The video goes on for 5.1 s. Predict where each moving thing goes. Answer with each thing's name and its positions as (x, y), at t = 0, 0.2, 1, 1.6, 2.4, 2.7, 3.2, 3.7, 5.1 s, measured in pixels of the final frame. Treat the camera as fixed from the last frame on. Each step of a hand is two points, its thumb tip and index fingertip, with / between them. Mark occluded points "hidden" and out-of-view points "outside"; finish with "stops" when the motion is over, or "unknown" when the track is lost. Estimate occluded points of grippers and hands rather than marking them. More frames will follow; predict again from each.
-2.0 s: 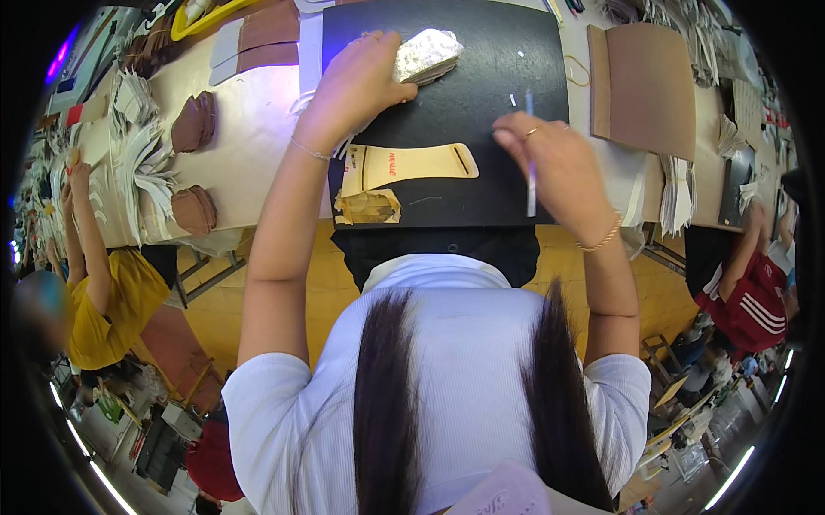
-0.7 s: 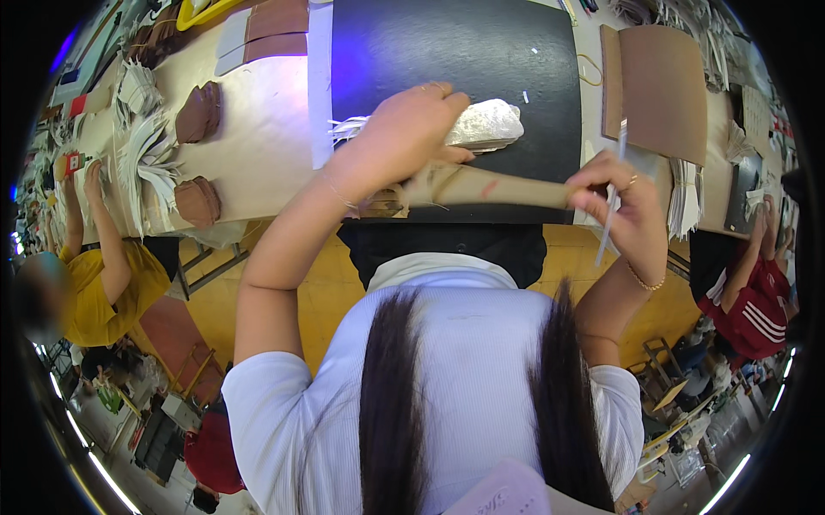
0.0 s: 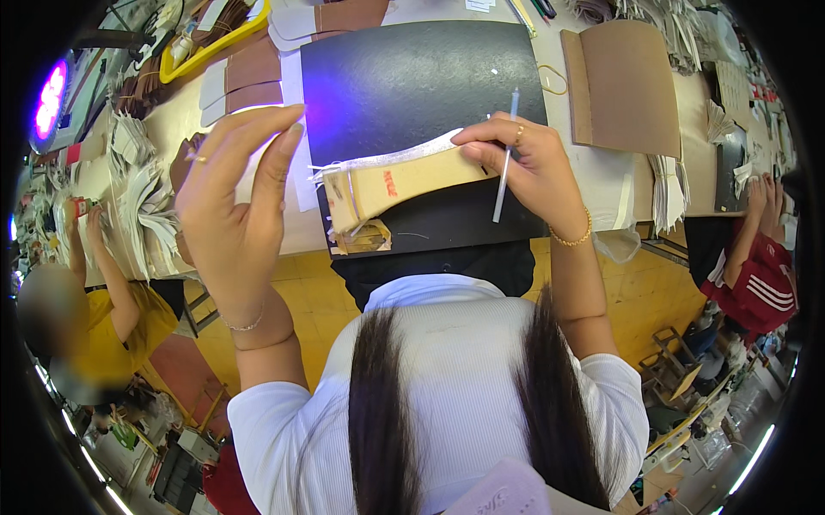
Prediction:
thin translucent marking pen: (507, 157) (481, 138) (525, 170) (527, 172) (518, 160) (519, 170) (549, 173) (509, 191) (540, 174)
tan slotted cardboard template: (410, 178) (409, 167) (432, 155) (433, 153) (433, 156) (433, 157) (421, 136) (332, 81) (433, 150)
stack of white fringed pieces: (410, 154) (438, 175) stops
white fringed piece: hidden hidden hidden hidden hidden hidden (423, 146) (322, 95) (326, 85)
left hand: (319, 139)/(305, 112) (420, 183)/(410, 150) (431, 178)/(432, 154) (439, 176)/(440, 155) (440, 172)/(444, 159) (441, 173)/(444, 158) (426, 150)/(418, 128) (340, 98)/(332, 80) (435, 171)/(437, 154)
right hand: (466, 150)/(458, 135) (447, 144)/(442, 128) (506, 155)/(486, 142) (506, 155)/(487, 140) (475, 141)/(481, 143) (478, 152)/(486, 152) (530, 155)/(508, 136) (470, 180)/(474, 151) (525, 152)/(508, 137)

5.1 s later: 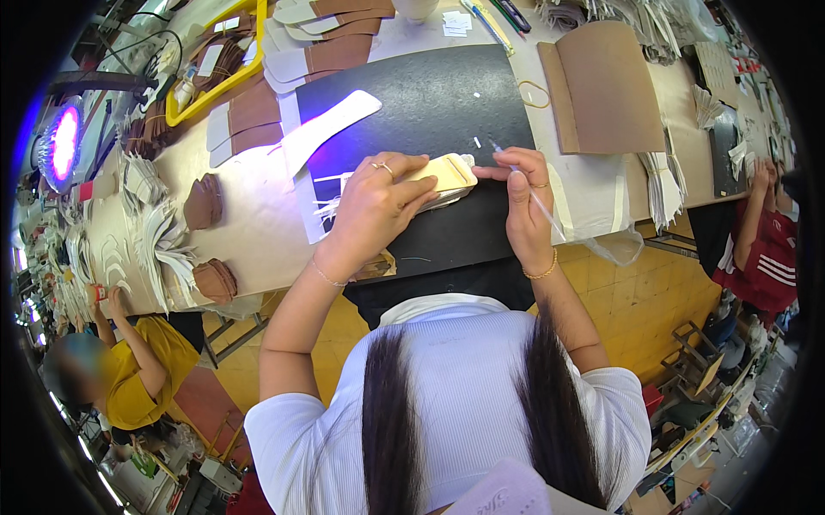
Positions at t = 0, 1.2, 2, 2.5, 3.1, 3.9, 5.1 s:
thin translucent marking pen: (528, 189) (508, 195) (522, 190) (522, 177) (490, 178) (512, 191) (525, 182)
tan slotted cardboard template: (427, 178) (371, 147) (412, 182) (419, 181) (418, 181) (372, 160) (423, 183)
white fringed piece: hidden (372, 156) (318, 128) (318, 128) (318, 128) (318, 128) hidden
white fringed piece: hidden hidden hidden hidden hidden (377, 167) (318, 128)
left hand: (431, 197)/(431, 181) (375, 164)/(368, 140) (413, 203)/(409, 187) (425, 200)/(422, 185) (428, 200)/(427, 188) (378, 178)/(365, 162) (426, 204)/(424, 190)
right hand: (512, 170)/(495, 158) (476, 184)/(473, 172) (492, 172)/(481, 165) (501, 160)/(481, 159) (453, 177)/(456, 169) (475, 180)/(465, 176) (498, 170)/(483, 168)

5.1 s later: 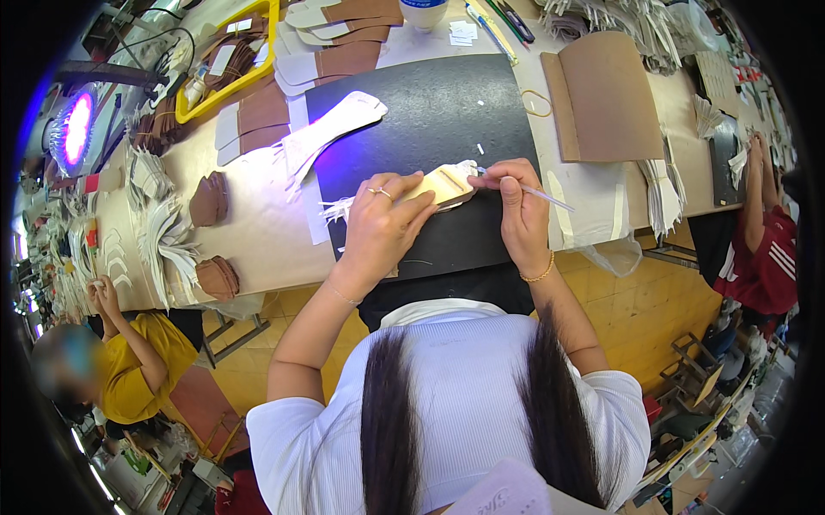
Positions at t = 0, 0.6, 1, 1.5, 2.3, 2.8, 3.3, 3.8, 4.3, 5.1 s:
thin translucent marking pen: (526, 188) (499, 191) (526, 200) (497, 209) (524, 183) (520, 181) (496, 198) (527, 201) (500, 209) (523, 182)
tan slotted cardboard template: (427, 188) (427, 189) (413, 184) (272, 133) (425, 190) (430, 189) (430, 190) (411, 178) (313, 117) (425, 190)
white fringed piece: hidden hidden (416, 194) (274, 146) (326, 131) (326, 131) (326, 131) (326, 131) (326, 131) hidden
white fringed piece: hidden hidden hidden hidden hidden hidden hidden (417, 187) (317, 127) (325, 134)
left hand: (429, 209)/(427, 195) (432, 208)/(429, 195) (421, 197)/(412, 180) (280, 148)/(271, 139) (427, 210)/(424, 197) (432, 211)/(431, 198) (432, 212)/(433, 198) (416, 193)/(405, 173) (314, 132)/(304, 117) (426, 210)/(423, 196)
right hand: (500, 175)/(485, 174) (468, 188)/(471, 186) (493, 186)/(484, 180) (463, 201)/(462, 190) (504, 172)/(487, 167) (495, 170)/(480, 170) (465, 191)/(468, 187) (494, 190)/(486, 186) (465, 200)/(465, 191) (505, 173)/(486, 170)

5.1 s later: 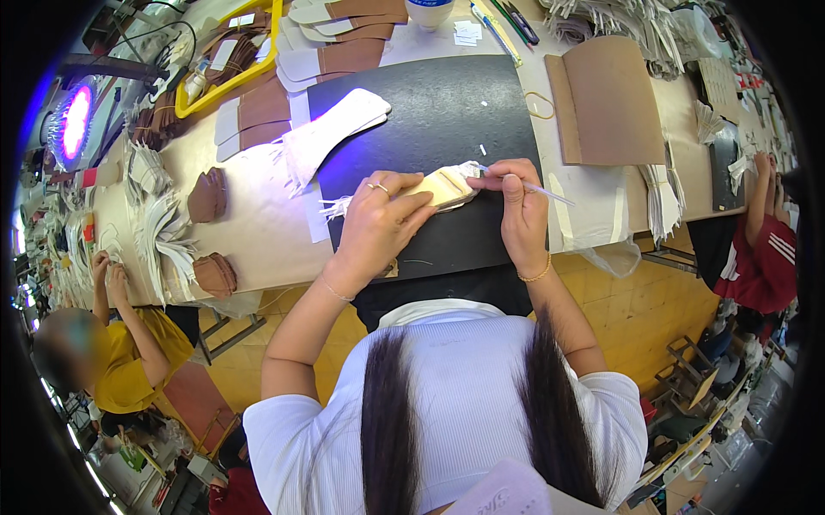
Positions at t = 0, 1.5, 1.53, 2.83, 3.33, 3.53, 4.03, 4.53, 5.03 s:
thin translucent marking pen: (526, 184) (522, 210) (530, 207) (514, 192) (487, 201) (496, 190) (526, 201) (532, 196) (524, 193)
tan slotted cardboard template: (427, 189) (413, 190) (410, 188) (428, 189) (428, 190) (428, 191) (365, 152) (348, 118) (425, 185)
white fringed piece: hidden (435, 204) (430, 202) (327, 130) (327, 130) (327, 130) (327, 130) hidden hidden
white fringed piece: hidden hidden hidden hidden hidden hidden (372, 159) (353, 124) (326, 130)
left hand: (428, 209)/(425, 195) (406, 206)/(402, 190) (404, 204)/(399, 186) (428, 211)/(425, 198) (432, 210)/(430, 198) (432, 211)/(430, 199) (361, 173)/(356, 153) (354, 141)/(350, 128) (424, 203)/(424, 190)
right hand: (508, 175)/(489, 171) (489, 192)/(487, 186) (495, 191)/(491, 186) (491, 180)/(477, 176) (460, 193)/(459, 185) (473, 193)/(472, 191) (495, 188)/(484, 180) (503, 182)/(490, 177) (502, 182)/(485, 178)

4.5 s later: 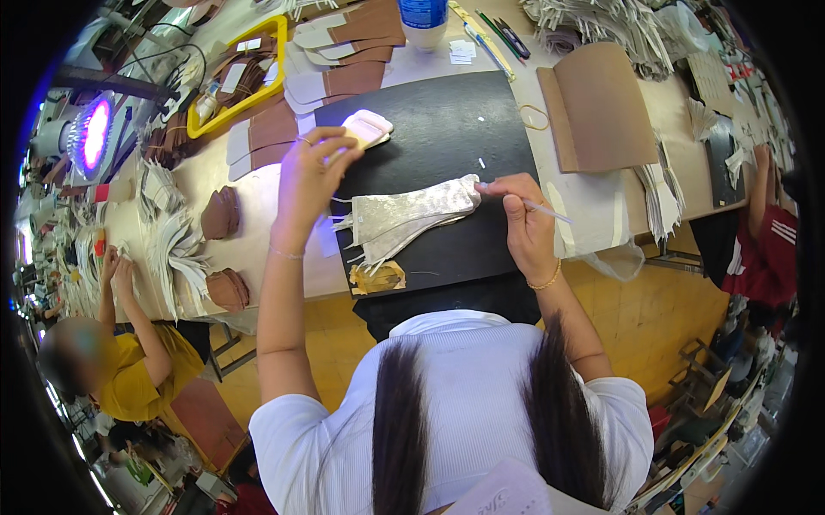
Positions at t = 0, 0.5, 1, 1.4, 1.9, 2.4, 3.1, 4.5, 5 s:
thin translucent marking pen: (528, 203) (521, 202) (511, 208) (489, 211) (511, 212) (520, 205) (519, 200) (512, 198) (510, 194)
tan slotted cardboard template: (352, 138) (428, 199) (434, 200) (434, 198) (403, 189) (347, 136) (438, 203) (430, 202) (396, 195)
white fringed piece: (357, 143) (332, 150) (332, 150) (332, 150) (332, 150) hidden hidden hidden hidden
white fringed piece: hidden hidden hidden hidden (408, 198) (353, 141) (330, 151) stops
left hand: (359, 160)/(354, 148) (427, 217)/(426, 204) (431, 218)/(431, 208) (431, 219)/(431, 209) (400, 207)/(397, 190) (355, 154)/(347, 142) (437, 223)/(437, 211) (432, 218)/(428, 195) (398, 212)/(391, 187)
right hand: (500, 192)/(488, 188) (500, 192)/(484, 190) (479, 198)/(474, 194) (464, 207)/(466, 201) (480, 199)/(474, 195) (490, 194)/(485, 191) (491, 193)/(481, 190) (491, 188)/(478, 185) (487, 186)/(474, 183)

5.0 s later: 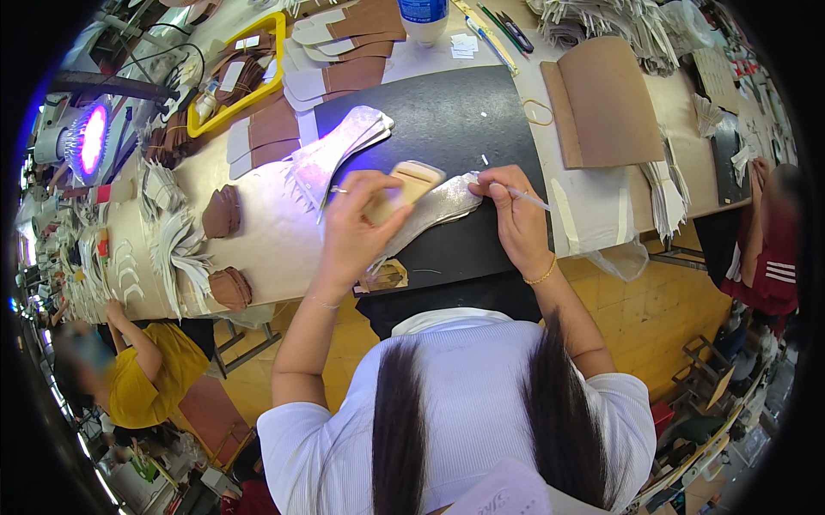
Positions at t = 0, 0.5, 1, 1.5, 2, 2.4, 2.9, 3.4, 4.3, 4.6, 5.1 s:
thin translucent marking pen: (514, 192) (513, 195) (525, 192) (517, 195) (515, 194) (524, 200) (523, 202) (528, 193) (529, 191) (528, 192) (498, 205)
tan slotted cardboard template: (398, 192) (332, 134) (442, 199) (444, 197) (446, 195) (410, 181) (346, 135) (437, 193) (445, 196) stops
white fringed piece: (404, 201) (344, 147) (336, 148) (336, 148) (336, 148) (336, 148) hidden hidden hidden hidden hidden
white fringed piece: hidden hidden hidden hidden hidden (415, 189) (352, 142) (335, 148) stops
left hand: (401, 210)/(393, 185) (339, 151)/(333, 130) (440, 219)/(440, 205) (447, 218)/(446, 203) (448, 218)/(447, 203) (413, 202)/(405, 179) (353, 159)/(346, 142) (431, 211)/(435, 194) (446, 218)/(445, 204) stops
right hand: (491, 183)/(478, 180) (488, 187)/(480, 182) (507, 182)/(491, 178) (494, 187)/(486, 182) (487, 197)/(484, 191) (491, 191)/(486, 187) (493, 191)/(486, 188) (511, 184)/(495, 182) (515, 183)/(496, 183) (511, 183)/(495, 183) (474, 194)/(474, 187)

